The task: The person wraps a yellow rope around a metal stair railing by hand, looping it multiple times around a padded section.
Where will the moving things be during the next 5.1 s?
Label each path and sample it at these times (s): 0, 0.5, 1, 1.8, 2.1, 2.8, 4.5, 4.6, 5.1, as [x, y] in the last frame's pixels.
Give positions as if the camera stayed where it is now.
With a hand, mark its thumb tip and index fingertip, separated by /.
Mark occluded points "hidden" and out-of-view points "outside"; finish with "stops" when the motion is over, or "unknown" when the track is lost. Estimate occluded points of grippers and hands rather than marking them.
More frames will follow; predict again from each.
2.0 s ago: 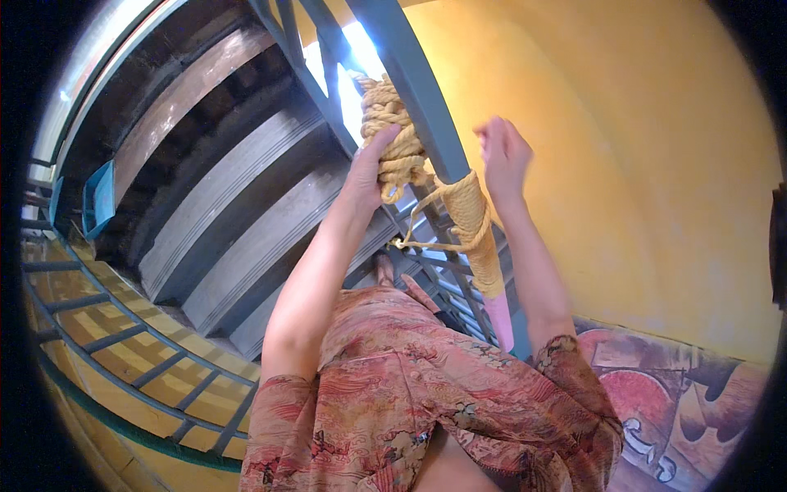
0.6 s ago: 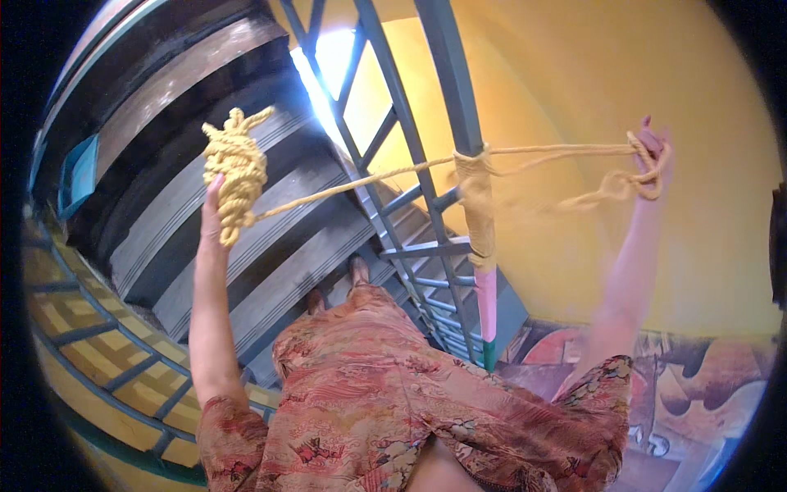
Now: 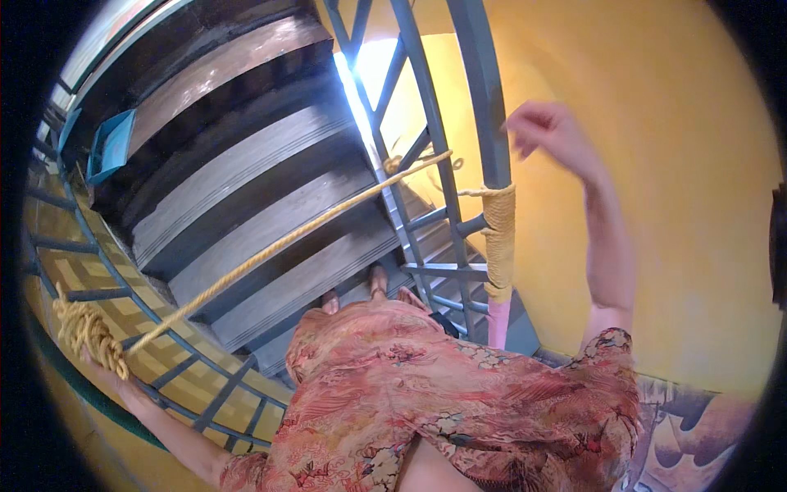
yellow rope bundle: [89, 335] [81, 371] [101, 296] [411, 257] [448, 269] [588, 259] [345, 190] [300, 190] [156, 251]
left hand: [86, 341]/[90, 321] [76, 386]/[75, 368] [88, 311]/[98, 293] [381, 248]/[411, 241] [410, 261]/[474, 230] [561, 303]/[561, 248] [339, 171]/[365, 147] [286, 177]/[315, 146] [120, 238]/[168, 193]
right hand: [512, 126]/[509, 130] [445, 194]/[464, 179] [390, 236]/[376, 197] [488, 206]/[491, 182] [586, 244]/[587, 220] [609, 280]/[603, 254] [525, 148]/[514, 148] [538, 158]/[526, 156] [317, 249]/[297, 146]

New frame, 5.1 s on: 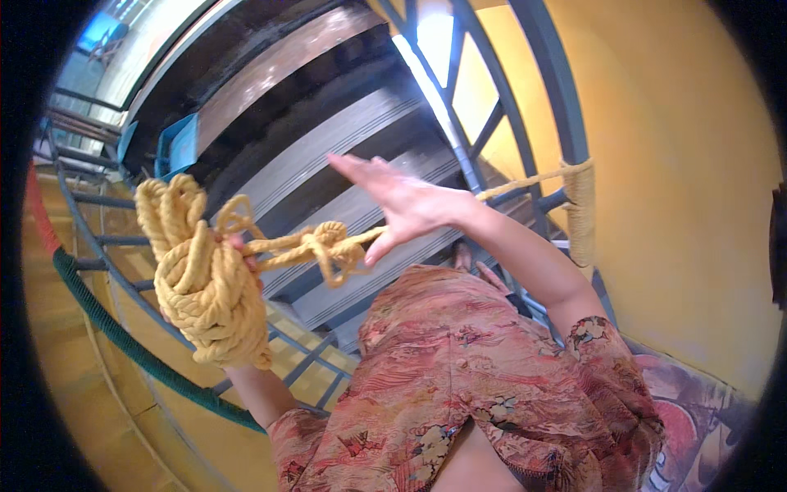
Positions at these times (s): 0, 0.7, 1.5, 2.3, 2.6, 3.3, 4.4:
yellow rope bundle: [207, 280] [279, 212] [708, 93] [494, 144] [528, 170] [199, 216] [203, 203]
left hand: [170, 276]/[211, 225] [226, 200]/[273, 164] [580, 98]/[577, 97] [453, 115]/[492, 109] [505, 129]/[529, 131] [158, 199]/[195, 123] [162, 171]/[220, 105]
right hand: [374, 256]/[341, 152] [487, 198]/[473, 180] [694, 116]/[719, 103] [522, 110]/[496, 116] [528, 104]/[498, 122] [566, 143]/[579, 103] [533, 263]/[528, 255]

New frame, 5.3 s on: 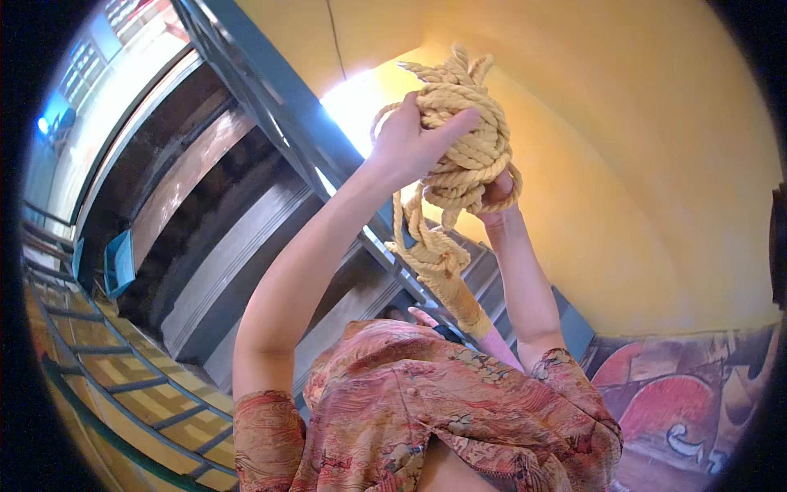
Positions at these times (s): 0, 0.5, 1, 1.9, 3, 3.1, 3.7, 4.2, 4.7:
yellow rope bundle: [462, 138] [367, 206] [343, 235] [170, 338] [395, 241] [468, 200] [383, 192] [353, 217] [230, 255]
left hand: [474, 116]/[438, 106] [335, 201]/[330, 191] [310, 243]/[346, 216] [151, 352]/[164, 307] [370, 295]/[342, 172] [386, 228]/[347, 122] [365, 200]/[354, 186] [308, 217]/[349, 192] [188, 281]/[216, 227]
right hand: [500, 145]/[461, 122] [407, 205]/[396, 181] [347, 200]/[339, 212] [387, 223]/[372, 175] [439, 242]/[401, 201] [522, 219]/[485, 174] [406, 183]/[393, 181] [371, 216]/[359, 208] [451, 169]/[438, 172]

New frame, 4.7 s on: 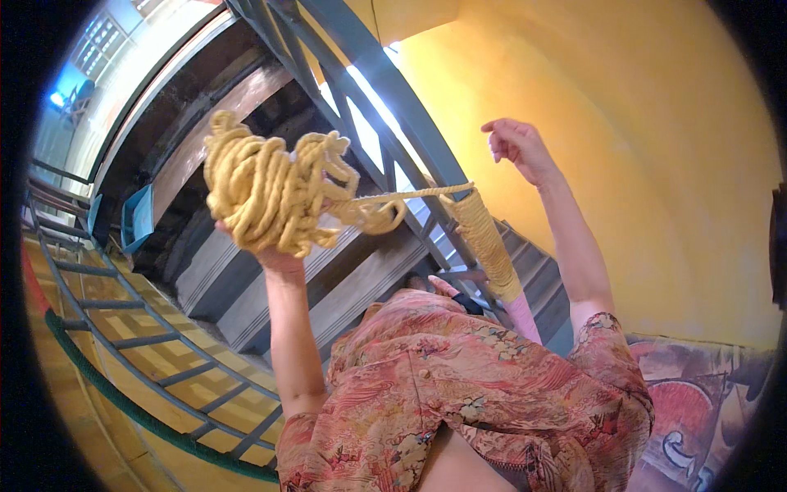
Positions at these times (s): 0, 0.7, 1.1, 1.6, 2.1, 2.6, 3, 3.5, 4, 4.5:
yellow rope bundle: [268, 191] [153, 281] [300, 154] [630, 91] [421, 128] [348, 180] [169, 248] [97, 353] [193, 161] [438, 116]
left hand: [220, 214]/[257, 162] [138, 285]/[165, 223] [300, 209]/[289, 160] [412, 88]/[409, 46] [385, 155]/[398, 151] [314, 185]/[350, 160] [156, 271]/[177, 213] [93, 397]/[82, 348] [159, 209]/[192, 156] [445, 130]/[434, 73]
right hand: [494, 128]/[481, 131] [262, 229]/[232, 225] [317, 244]/[357, 116] [636, 135]/[632, 106] [440, 146]/[452, 111] [427, 150]/[410, 174] [426, 170]/[424, 132] [393, 261]/[395, 254] [554, 91]/[516, 71] [486, 131]/[439, 89]

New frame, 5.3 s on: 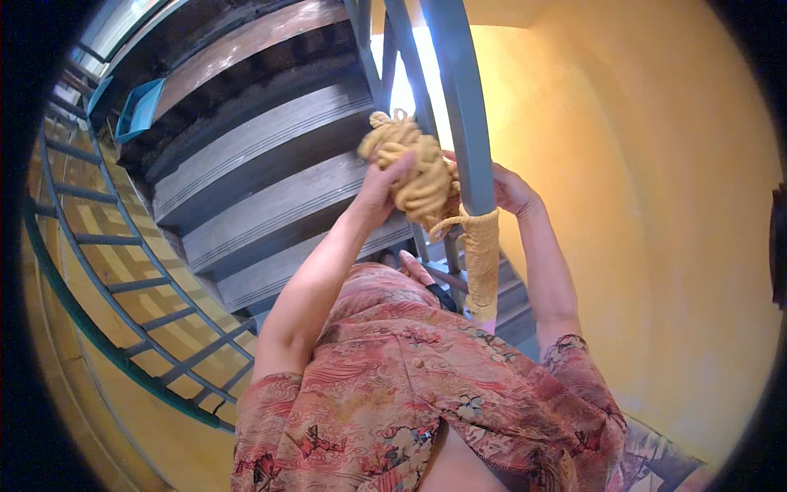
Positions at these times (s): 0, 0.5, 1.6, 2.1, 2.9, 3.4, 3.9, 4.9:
yellow rope bundle: [412, 170] [392, 166] [121, 233] [330, 81] [561, 155] [471, 162] [413, 193] [135, 229]
left hand: [412, 154]/[418, 143] [346, 137]/[389, 124] [46, 284]/[47, 238] [242, 72]/[296, 47] [619, 146]/[594, 87] [416, 158]/[407, 148] [367, 183]/[419, 170] [92, 299]/[106, 224]
right hand: [473, 162]/[452, 155] [502, 132]/[454, 144] [498, 201]/[489, 207] [569, 156]/[550, 151] [607, 153]/[580, 105] [479, 175]/[492, 151] [452, 177]/[441, 177] [491, 225]/[488, 219]

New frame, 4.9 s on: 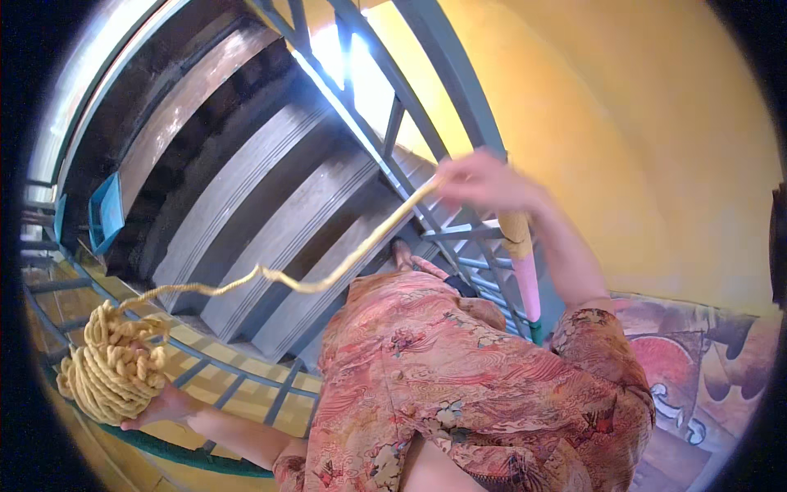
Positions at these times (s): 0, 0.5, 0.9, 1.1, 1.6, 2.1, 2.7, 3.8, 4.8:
yellow rope bundle: [113, 367] [221, 264] [217, 260] [202, 257] [178, 261] [150, 266] [113, 209] [342, 32] [375, 127]
left hand: [125, 421]/[105, 353] [187, 334]/[196, 268] [187, 324]/[195, 258] unknown
right hand: [450, 185]/[445, 179] [505, 140]/[503, 131] [478, 179]/[475, 165] [469, 173]/[463, 163] [506, 97]/[513, 80] [478, 180]/[480, 170] [475, 91]/[479, 75] [438, 47]/outside [417, 113]/[400, 124]

